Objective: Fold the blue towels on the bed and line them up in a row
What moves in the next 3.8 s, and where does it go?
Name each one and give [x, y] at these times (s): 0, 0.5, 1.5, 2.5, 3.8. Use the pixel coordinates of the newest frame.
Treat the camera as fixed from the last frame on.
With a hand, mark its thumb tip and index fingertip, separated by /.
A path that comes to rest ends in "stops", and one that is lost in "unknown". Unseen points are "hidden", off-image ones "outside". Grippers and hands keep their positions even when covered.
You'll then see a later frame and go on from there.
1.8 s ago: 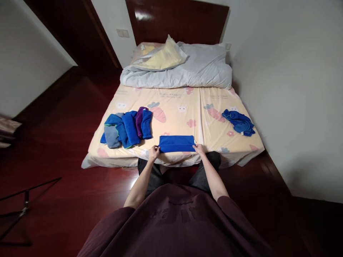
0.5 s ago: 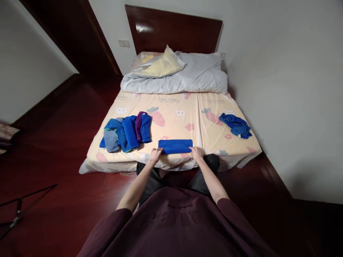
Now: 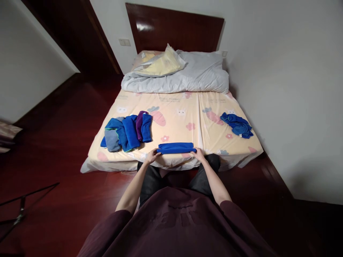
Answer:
royal blue towel: [176, 148] [176, 148] [175, 149] [176, 147] [153, 131]
right hand: [192, 152]/[191, 149] [191, 148]/[194, 151] [190, 146]/[193, 151] [191, 146]/[194, 149] [151, 140]/[155, 135]

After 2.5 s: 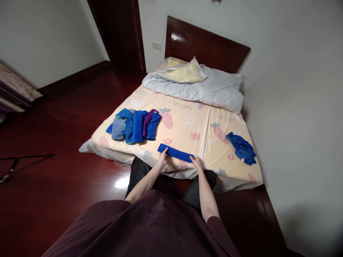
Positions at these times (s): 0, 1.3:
royal blue towel: [176, 153] [160, 132]
right hand: [191, 156]/[193, 161] [155, 139]/[160, 136]

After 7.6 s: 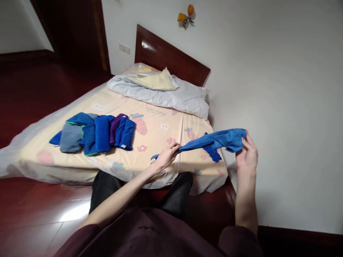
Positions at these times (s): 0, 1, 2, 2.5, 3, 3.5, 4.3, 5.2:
lighter blue towel: [213, 141] [160, 164] [124, 169] [74, 168] [115, 161] [166, 151] [180, 139] [174, 149]
left hand: [178, 150]/[183, 149] [157, 151]/[159, 152] [71, 144]/[77, 140] unknown
right hand: [239, 139]/[240, 132] [166, 166]/[170, 167] [152, 224]/[155, 220] [164, 204]/[161, 207] [197, 162]/[196, 162] [226, 158]/[224, 157] [224, 141]/[223, 140] [201, 170]/[199, 169]

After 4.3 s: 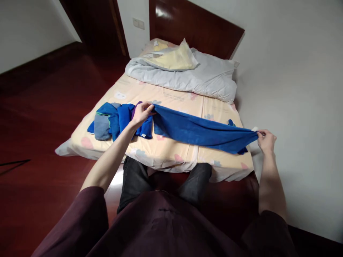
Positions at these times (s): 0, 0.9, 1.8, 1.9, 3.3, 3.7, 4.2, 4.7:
lighter blue towel: [199, 131] [191, 142] stops
left hand: [156, 104]/[153, 107] [154, 151]/[157, 151] [163, 146]/[163, 145] [168, 142]/[169, 139] [169, 144]/[170, 138] [180, 146]/[181, 139] [170, 143]/[173, 138] [185, 143]/[187, 138]
right hand: [258, 134]/[256, 132] [222, 162]/[220, 161] [209, 154]/[207, 151] [197, 144]/[196, 139] [223, 151]/[223, 147] stops

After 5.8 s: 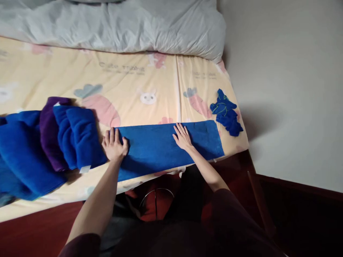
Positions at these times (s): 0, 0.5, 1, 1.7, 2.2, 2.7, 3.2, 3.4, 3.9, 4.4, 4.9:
left hand: [125, 138]/[118, 128] [126, 138]/[118, 128] [125, 138]/[118, 129] [129, 158]/[123, 147] [128, 186]/[120, 174] [126, 192]/[123, 176] [137, 166]/[138, 161] [168, 140]/[170, 136] [177, 125]/[179, 122] [180, 124]/[179, 122] [179, 120]/[179, 118]
right hand: [176, 134]/[176, 125] [211, 129]/[214, 123] [210, 127]/[214, 122] [218, 148]/[218, 141] [209, 169]/[209, 162] [182, 172]/[183, 171] [182, 163]/[182, 167] [182, 165]/[182, 167] [181, 165]/[179, 165] unknown

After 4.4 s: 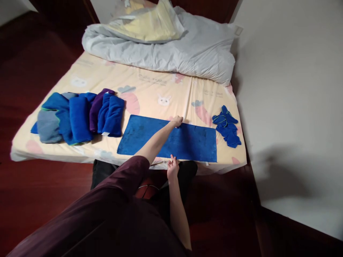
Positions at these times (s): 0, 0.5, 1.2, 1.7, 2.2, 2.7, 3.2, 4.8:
lighter blue towel: [171, 140] [173, 140] [174, 131] [165, 111] [156, 122] [135, 135] [143, 120] [147, 137]
left hand: [182, 124]/[182, 123] [181, 120]/[182, 119] [174, 86]/[174, 83] [111, 31]/[106, 26] unknown

